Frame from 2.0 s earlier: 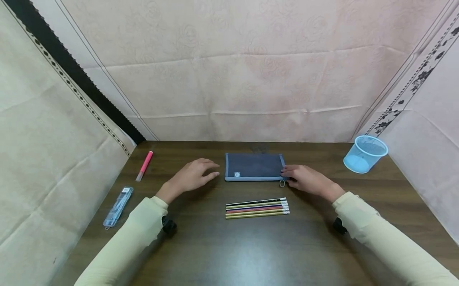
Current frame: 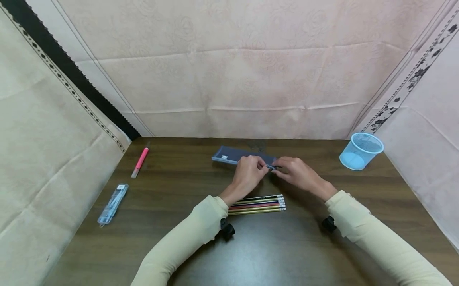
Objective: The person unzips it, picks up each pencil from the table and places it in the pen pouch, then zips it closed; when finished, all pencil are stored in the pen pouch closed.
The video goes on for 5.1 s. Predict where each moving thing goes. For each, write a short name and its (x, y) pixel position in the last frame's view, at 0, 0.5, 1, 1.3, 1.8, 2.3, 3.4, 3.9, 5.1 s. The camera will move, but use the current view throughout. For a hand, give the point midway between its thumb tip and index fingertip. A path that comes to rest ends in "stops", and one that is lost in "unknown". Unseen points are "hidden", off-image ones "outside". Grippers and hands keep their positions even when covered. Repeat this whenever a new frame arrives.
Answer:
blue mesh zipper pen pouch: (245, 157) (247, 158) (255, 160) (258, 158) (259, 158) (256, 157) (258, 163) stops
left hand: (265, 168) (260, 166) (243, 167) (232, 165) (218, 164) (219, 161) (239, 165) (241, 167) (242, 163)
right hand: (271, 170) (276, 169) (284, 169) (288, 168) (292, 167) (288, 163) (270, 172) (253, 198) (256, 193)

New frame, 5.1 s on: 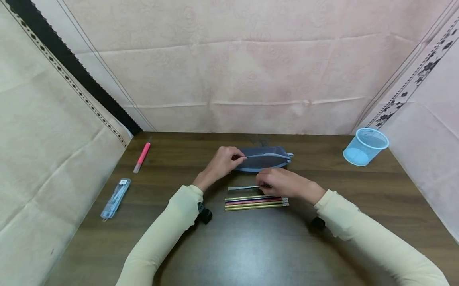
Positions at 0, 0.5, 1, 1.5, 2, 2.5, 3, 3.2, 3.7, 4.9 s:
black pencil: (257, 187) (261, 179) (257, 176) (260, 169) (258, 165) (258, 163) hidden hidden hidden hidden
right hand: (259, 189) (261, 184) (257, 176) (260, 168) (259, 163) (259, 161) (263, 166) (264, 166) (250, 185) (253, 197)

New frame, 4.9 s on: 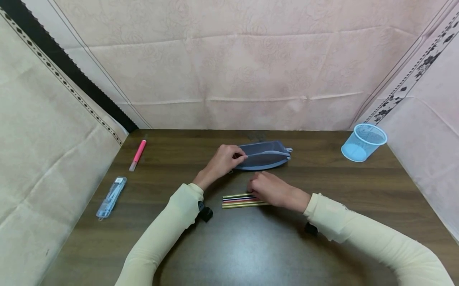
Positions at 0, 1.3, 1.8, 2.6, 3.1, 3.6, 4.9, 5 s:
yellow pencil: (252, 194) (258, 160) (255, 166) (257, 166) (256, 160) (257, 159) hidden hidden
right hand: (250, 194) (255, 162) (256, 164) (257, 165) (261, 156) (261, 156) (251, 189) (251, 194)

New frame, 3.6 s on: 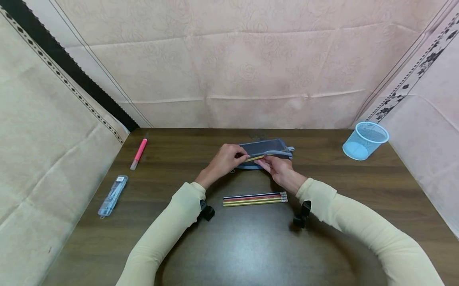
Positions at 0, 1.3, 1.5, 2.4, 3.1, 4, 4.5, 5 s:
dark blue pencil: (255, 195) (255, 195) (255, 195) (255, 193) (253, 168) (255, 169) (258, 162) (258, 159)
right hand: (262, 155) (251, 187) (252, 193) (255, 193) (254, 172) (254, 168) (257, 161) (258, 157)

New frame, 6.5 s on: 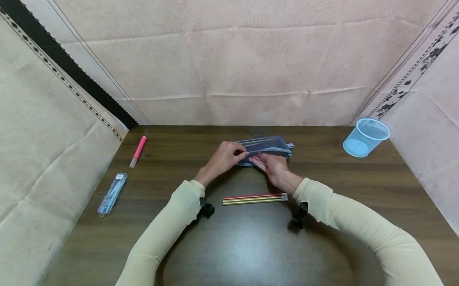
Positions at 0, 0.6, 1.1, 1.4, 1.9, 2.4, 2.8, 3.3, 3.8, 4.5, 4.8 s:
red pencil: (255, 196) (255, 196) (255, 196) (254, 197) (254, 194) (258, 190) (257, 173) (250, 169) (252, 167) (255, 157) (255, 157)
right hand: (257, 154) (253, 166) (249, 194) (249, 198) (250, 195) (253, 192) (254, 176) (252, 167) (255, 164) (261, 153) (261, 153)

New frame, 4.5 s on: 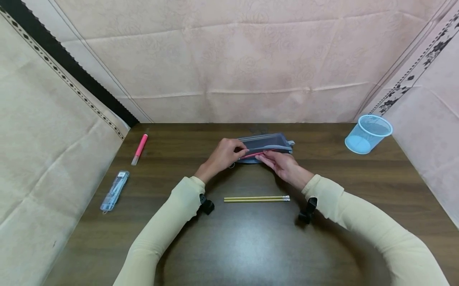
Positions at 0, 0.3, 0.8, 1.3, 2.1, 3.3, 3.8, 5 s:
yellow pencil: (257, 197) (257, 197) (257, 197) (257, 197) (257, 197) (255, 196) (255, 193) (249, 169)
right hand: (262, 150) (262, 150) (262, 150) (256, 157) (247, 192) (251, 198) (252, 195) (248, 168)

